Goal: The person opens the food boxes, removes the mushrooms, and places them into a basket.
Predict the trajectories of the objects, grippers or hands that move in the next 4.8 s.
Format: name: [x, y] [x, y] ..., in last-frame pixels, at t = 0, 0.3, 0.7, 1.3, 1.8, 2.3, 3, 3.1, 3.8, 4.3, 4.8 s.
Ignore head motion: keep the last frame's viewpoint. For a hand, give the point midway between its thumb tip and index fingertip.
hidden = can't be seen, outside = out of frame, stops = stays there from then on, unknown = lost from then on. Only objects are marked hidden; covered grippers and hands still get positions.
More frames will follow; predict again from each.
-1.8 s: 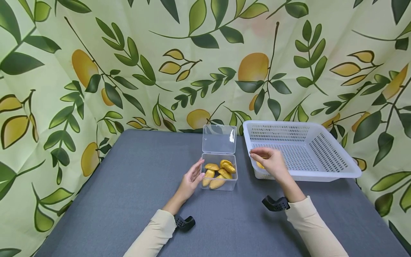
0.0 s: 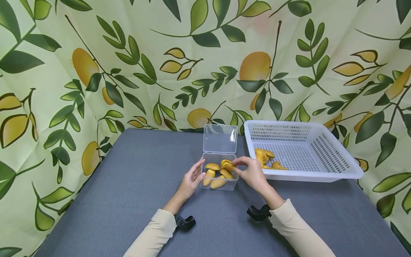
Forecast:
yellow mushroom with ridged cap: [227, 166] [227, 164] [222, 171] [220, 172] [224, 165] [235, 158] [261, 149] [264, 149] [259, 147] stops
right hand: [235, 168] [237, 161] [230, 167] [229, 170] [236, 163] [243, 160] [271, 149] [274, 149] [282, 152] [267, 155] [247, 160]

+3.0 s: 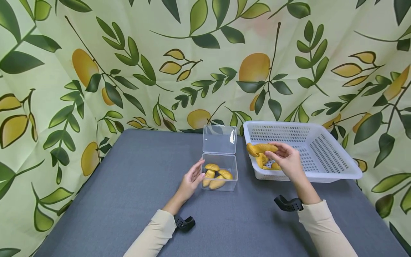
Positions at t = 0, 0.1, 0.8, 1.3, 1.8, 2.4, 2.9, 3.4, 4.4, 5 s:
right hand: [270, 150] [273, 149] [281, 153] [266, 156] [246, 160] [224, 165] [214, 164] [215, 164] [217, 171] [214, 170]

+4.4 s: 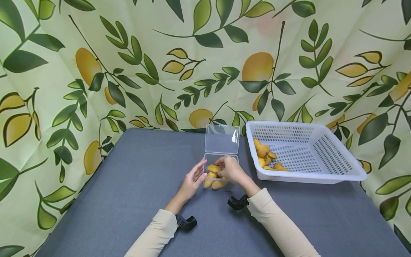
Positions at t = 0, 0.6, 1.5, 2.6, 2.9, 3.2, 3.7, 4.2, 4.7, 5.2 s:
plump yellow mushroom: [212, 175] [211, 175] [218, 166] [247, 155] [259, 154] [268, 154] [270, 161] stops
right hand: [219, 171] [216, 170] [227, 161] [259, 152] [271, 151] [282, 150] [288, 153] [280, 153] [265, 156] [248, 159]

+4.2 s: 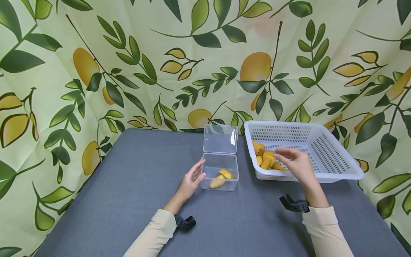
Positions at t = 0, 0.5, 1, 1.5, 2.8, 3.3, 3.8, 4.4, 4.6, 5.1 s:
plump yellow mushroom: [220, 179] [220, 179] [220, 179] [220, 179] [216, 180] [214, 180] [213, 179] [212, 177] stops
right hand: [278, 153] [263, 156] [246, 158] [228, 163] [217, 166] [218, 172] stops

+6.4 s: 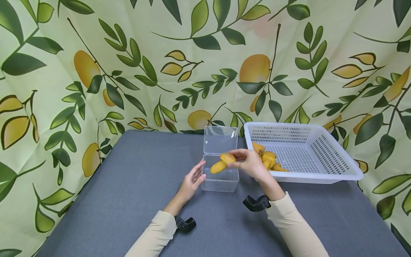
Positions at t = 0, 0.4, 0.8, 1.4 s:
plump yellow mushroom: [222, 164] [231, 158] [242, 154] [263, 151]
right hand: [231, 160] [242, 155] [254, 152] [275, 149]

